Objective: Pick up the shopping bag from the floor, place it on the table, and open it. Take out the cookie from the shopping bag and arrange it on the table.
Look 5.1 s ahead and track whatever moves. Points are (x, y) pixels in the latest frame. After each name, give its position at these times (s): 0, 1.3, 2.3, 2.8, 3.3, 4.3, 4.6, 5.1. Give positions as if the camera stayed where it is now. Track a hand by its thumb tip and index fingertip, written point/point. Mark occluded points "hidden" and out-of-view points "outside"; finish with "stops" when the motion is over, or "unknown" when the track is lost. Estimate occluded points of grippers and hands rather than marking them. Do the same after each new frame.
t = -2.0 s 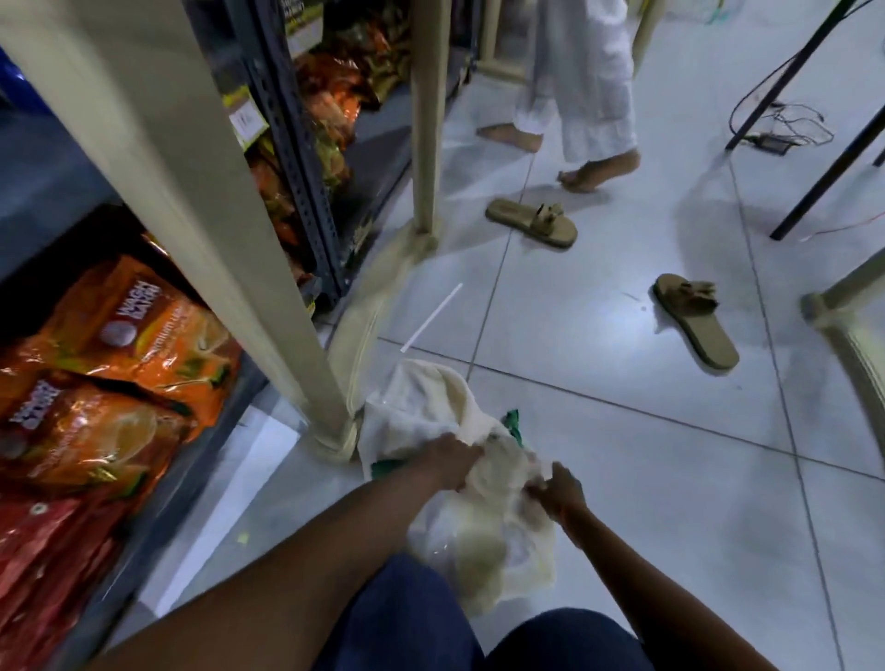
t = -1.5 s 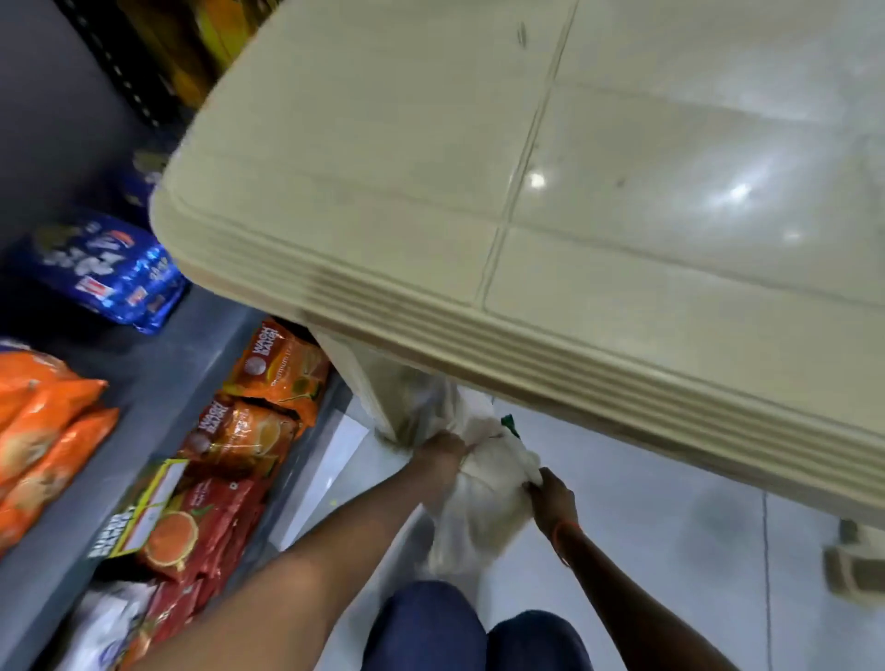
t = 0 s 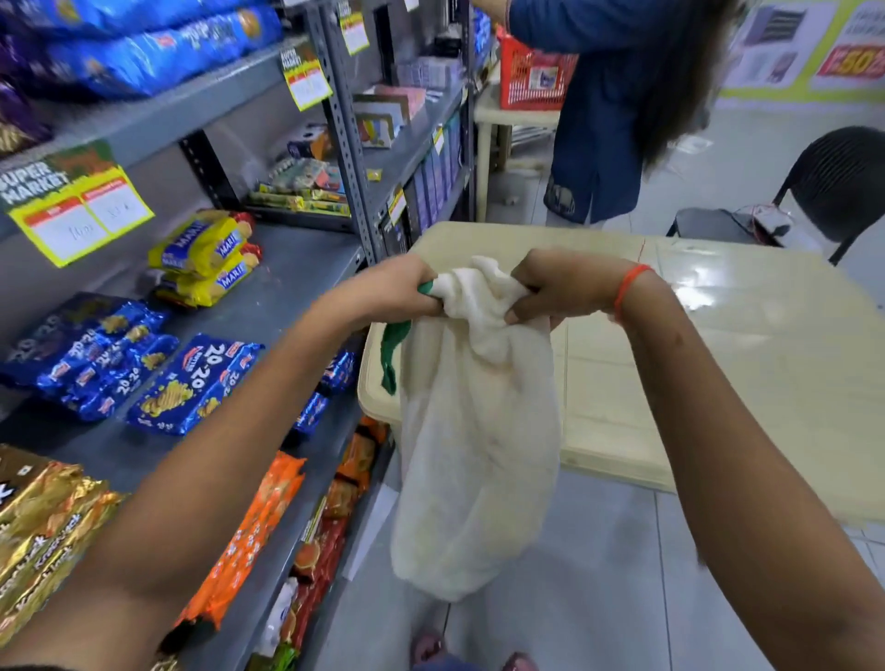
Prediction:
white cloth shopping bag with green handles: (474, 429) (445, 328) (466, 331) (471, 338) (461, 337) (469, 364) (460, 357) (459, 359)
left hand: (441, 311)/(414, 312) (479, 330)/(463, 309) (424, 294)/(416, 282) (457, 271)/(454, 269) (468, 310)/(468, 294) (425, 343)/(438, 278) (454, 328)/(454, 287) (459, 319)/(449, 286)
right hand: (507, 317)/(518, 313) (511, 299)/(513, 304) (542, 301)/(551, 296) (533, 305)/(535, 305) (489, 312)/(495, 298) (530, 312)/(537, 313) (493, 309)/(499, 290) (469, 328)/(484, 305)

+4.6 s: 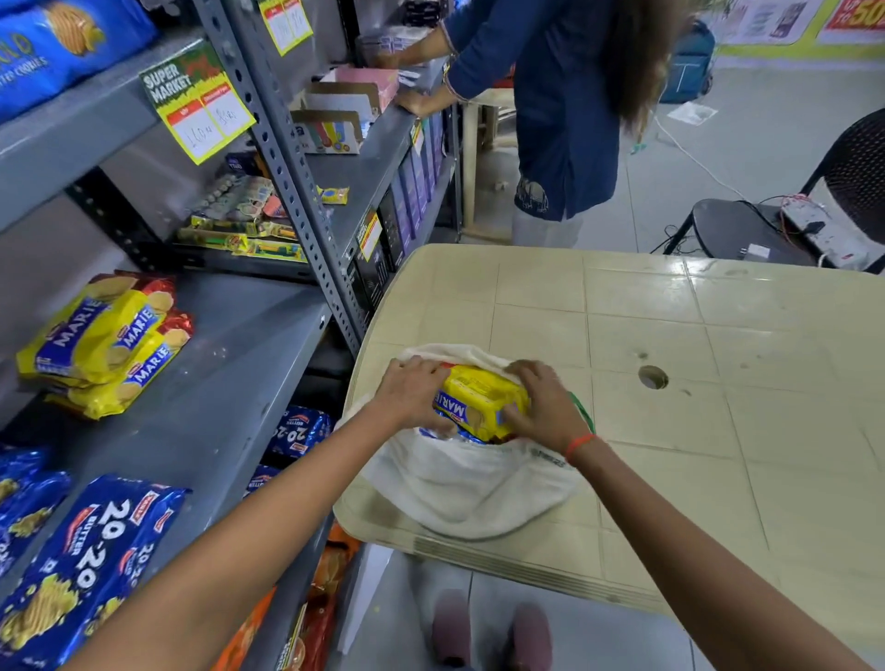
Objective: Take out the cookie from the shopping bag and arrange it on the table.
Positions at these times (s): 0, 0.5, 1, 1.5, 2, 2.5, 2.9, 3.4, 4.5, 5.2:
white cloth shopping bag with green handles: (463, 470) (463, 472) (468, 491) (460, 457) stops
yellow Marie biscuit packet: (478, 403) (466, 394) (476, 391) (610, 408) (650, 442) stops
blue 20-20 cookie packet: (449, 433) (449, 433) (449, 433) (449, 433) (449, 433) (449, 433) (435, 439) (429, 407) (744, 439) (742, 451)
left hand: (453, 430)/(449, 364) (458, 414)/(442, 364) (457, 477)/(414, 389) (613, 421)/(590, 389) (653, 453)/(641, 430) (484, 424)/(475, 405) (423, 468)/(406, 446) (428, 411)/(427, 441) (741, 445)/(714, 427) (641, 414)/(633, 391)
right hand: (505, 409)/(510, 374) (474, 432)/(491, 393) (485, 391)/(503, 385) (642, 417)/(630, 417) (672, 455)/(672, 438) (529, 405)/(525, 397) (442, 472)/(476, 453) (441, 442)/(457, 428) (782, 450)/(778, 435) (683, 406)/(676, 398)

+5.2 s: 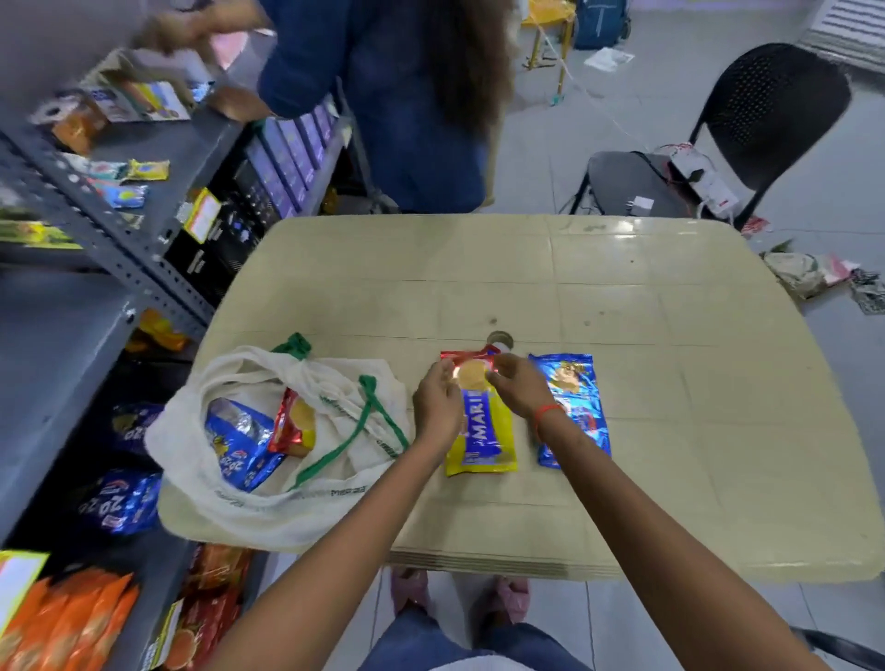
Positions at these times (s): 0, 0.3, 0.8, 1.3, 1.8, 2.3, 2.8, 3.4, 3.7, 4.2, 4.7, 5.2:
blue 20-20 cookie packet: (243, 443) (243, 443) (229, 453) (215, 446) (314, 400) (565, 389) (658, 412) stops
yellow Marie biscuit packet: (293, 425) (293, 425) (293, 425) (293, 425) (293, 425) (293, 425) (293, 425) (293, 425) (283, 407) (304, 400) (301, 355) (543, 360)
left hand: (447, 386)/(447, 362) (299, 408)/(299, 390) (220, 486)/(216, 480) (179, 420)/(215, 455) (295, 386)/(324, 376) (564, 403)/(562, 391) (650, 438)/(661, 413) (397, 383)/(403, 374) (269, 425)/(265, 423) (253, 405)/(253, 410) (244, 305)/(241, 300) (529, 344)/(530, 349)
right hand: (489, 373)/(491, 366) (330, 384)/(332, 379) (240, 440)/(250, 422) (209, 425)/(239, 399) (308, 369)/(332, 368) (588, 395)/(589, 389) (679, 419)/(684, 407) (426, 366)/(425, 367) (287, 418)/(289, 410) (304, 432)/(332, 372) (306, 358)/(314, 340) (561, 320)/(544, 350)

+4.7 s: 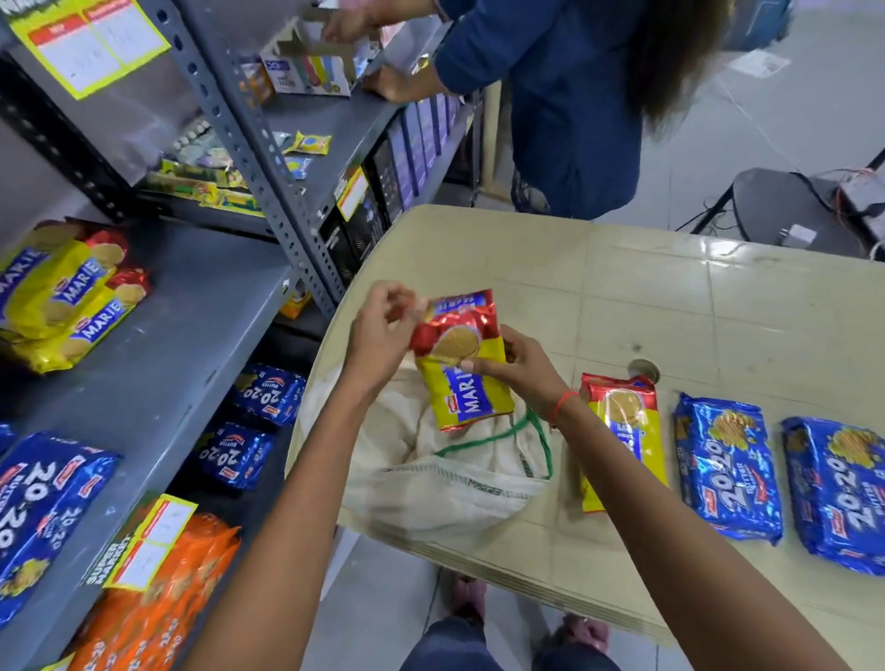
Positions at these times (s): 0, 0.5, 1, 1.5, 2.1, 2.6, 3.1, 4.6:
blue 20-20 cookie packet: (727, 465) (727, 465) (727, 465) (727, 465) (727, 465) (727, 465) (738, 470) (744, 527)
blue 20-20 cookie packet: (839, 491) (839, 491) (839, 491) (839, 491) (839, 491) (839, 491) (839, 491) (732, 453)
yellow Marie biscuit packet: (462, 358) (727, 410) outside outside outside (667, 440) (641, 438) (641, 438)
left hand: (428, 301)/(417, 294) (727, 392)/(717, 396) outside outside outside (670, 429)/(666, 429) (742, 428)/(700, 388) (737, 433)/(714, 442)
right hand: (471, 364)/(476, 345) (774, 372)/(731, 399) outside outside outside (703, 444)/(716, 462) (792, 446)/(771, 436) (774, 465)/(762, 485)

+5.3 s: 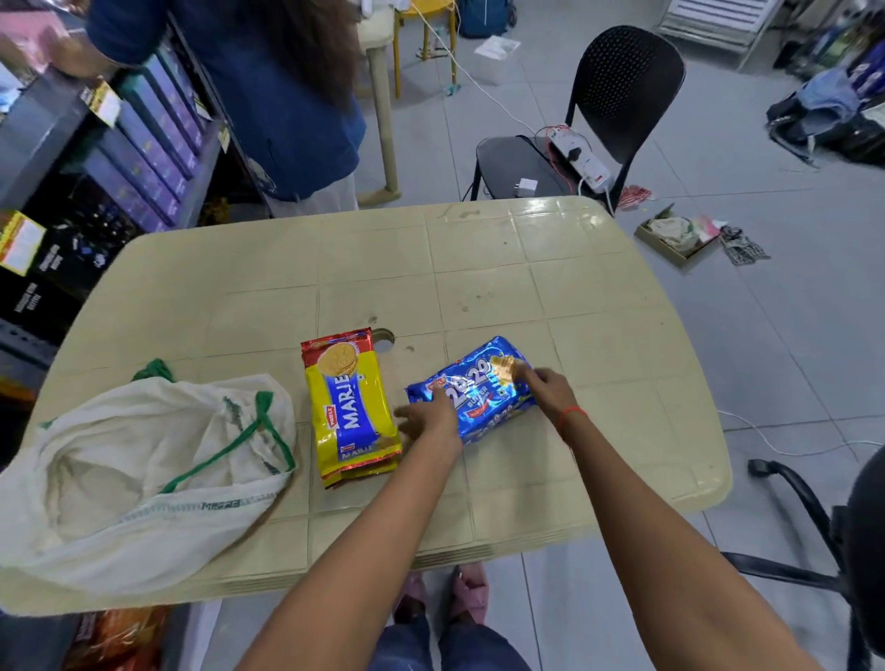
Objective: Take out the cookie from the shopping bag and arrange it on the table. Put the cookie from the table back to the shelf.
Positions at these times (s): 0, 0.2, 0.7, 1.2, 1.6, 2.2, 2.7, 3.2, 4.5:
yellow Marie biscuit packet: (359, 476) (359, 476) (359, 476) (359, 476) (359, 476) (359, 476) (359, 476) (359, 476) (79, 408)
blue 20-20 cookie packet: (481, 418) (484, 424) (348, 350) outside outside outside outside stops
blue 20-20 cookie packet: (470, 386) (476, 389) (328, 304) outside outside outside outside stops
yellow Marie biscuit packet: (350, 403) (350, 403) (350, 403) (350, 403) (350, 403) (350, 403) (350, 403) (350, 403) (35, 382)
left hand: (438, 386)/(411, 409) (442, 387)/(435, 392) (249, 321)/(262, 331) outside outside outside outside (264, 420)/(288, 438) outside
right hand: (515, 362)/(520, 384) (513, 379)/(523, 402) (389, 267)/(398, 316) outside outside outside outside (284, 335)/(307, 333) (10, 292)/(103, 320)

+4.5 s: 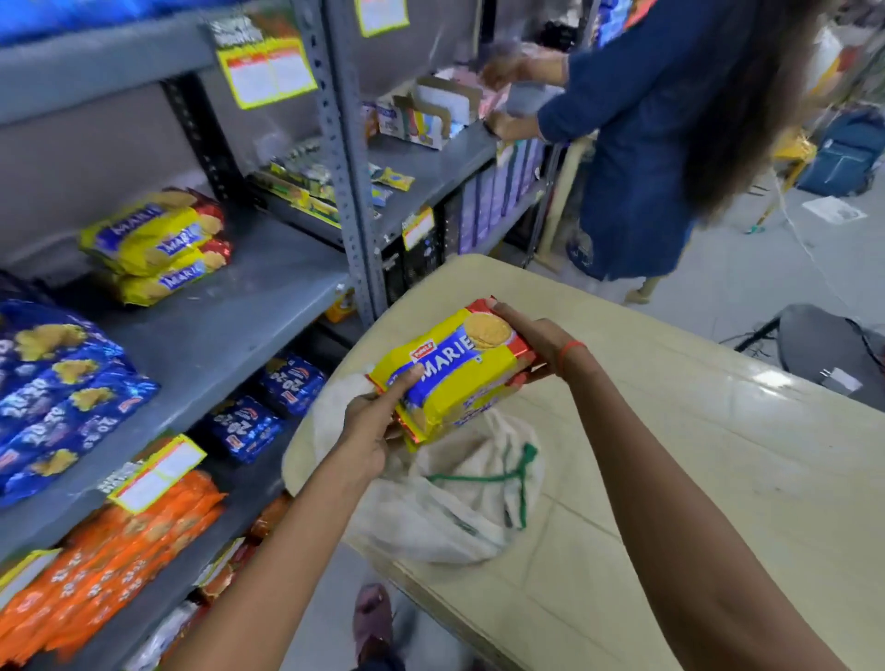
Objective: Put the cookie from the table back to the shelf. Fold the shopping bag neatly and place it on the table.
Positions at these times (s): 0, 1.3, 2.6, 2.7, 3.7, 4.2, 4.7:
white cloth shopping bag with green handles: (436, 477) (436, 477) (415, 455) (410, 453) (412, 463) (417, 468) (429, 464)
yellow Marie biscuit packet: (467, 401) (239, 298) (227, 314) stops
yellow Marie biscuit packet: (449, 362) (213, 267) stops
left hand: (411, 370)/(411, 384) (177, 265)/(168, 292) (382, 361)/(377, 374) (371, 352)/(371, 364) (342, 485)/(339, 490) (380, 447)/(359, 408) (382, 358)/(382, 369)
right hand: (477, 295)/(486, 332) (253, 218)/(262, 243) (505, 475)/(532, 481) (509, 476)/(526, 484) (567, 428)/(571, 431) (519, 452)/(547, 446) (577, 452)/(579, 455)

